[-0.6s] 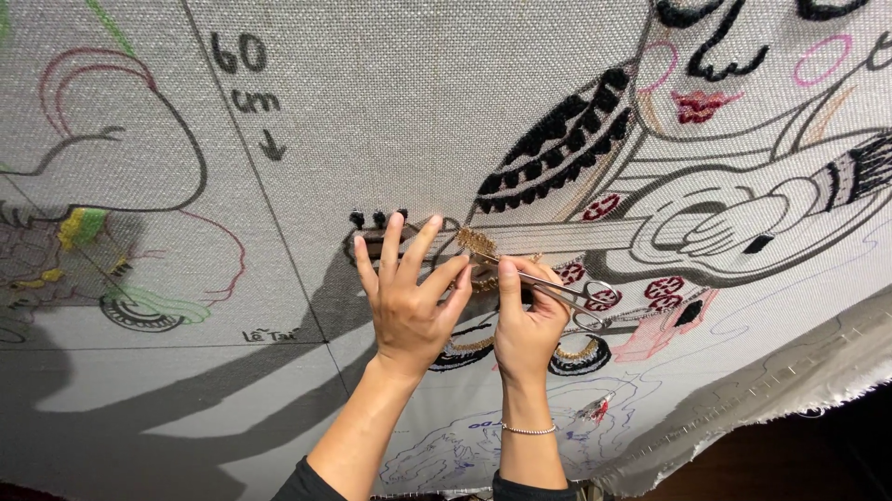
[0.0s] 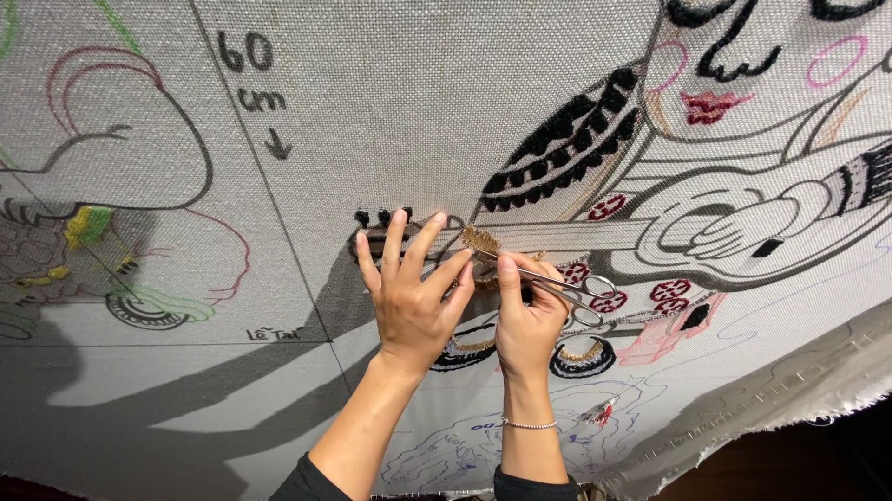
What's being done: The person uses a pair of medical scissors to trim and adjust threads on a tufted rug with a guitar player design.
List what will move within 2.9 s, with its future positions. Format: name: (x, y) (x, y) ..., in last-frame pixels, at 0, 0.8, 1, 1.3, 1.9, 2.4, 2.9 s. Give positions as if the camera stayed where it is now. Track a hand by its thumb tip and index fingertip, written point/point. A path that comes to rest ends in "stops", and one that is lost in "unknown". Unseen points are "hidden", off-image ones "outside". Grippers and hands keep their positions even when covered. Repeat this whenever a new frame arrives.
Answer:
silver medical scissors: (546, 283) (549, 282) (546, 282) (558, 280) (565, 279) (558, 275) (553, 272)
small piece of golden yarn: hidden hidden hidden hidden (481, 259) (469, 287) hidden
left hand: (474, 270)/(469, 256) (472, 266)/(467, 256) (473, 266)/(467, 255) (476, 261)/(468, 257) (479, 251)/(468, 254) (465, 301)/(458, 298) (450, 304)/(448, 296)
right hand: (503, 262)/(502, 257) (507, 263)/(505, 259) (504, 261)/(503, 255) (523, 267)/(517, 259) (531, 265)/(526, 256) (520, 264)/(515, 257) (515, 264)/(508, 257)

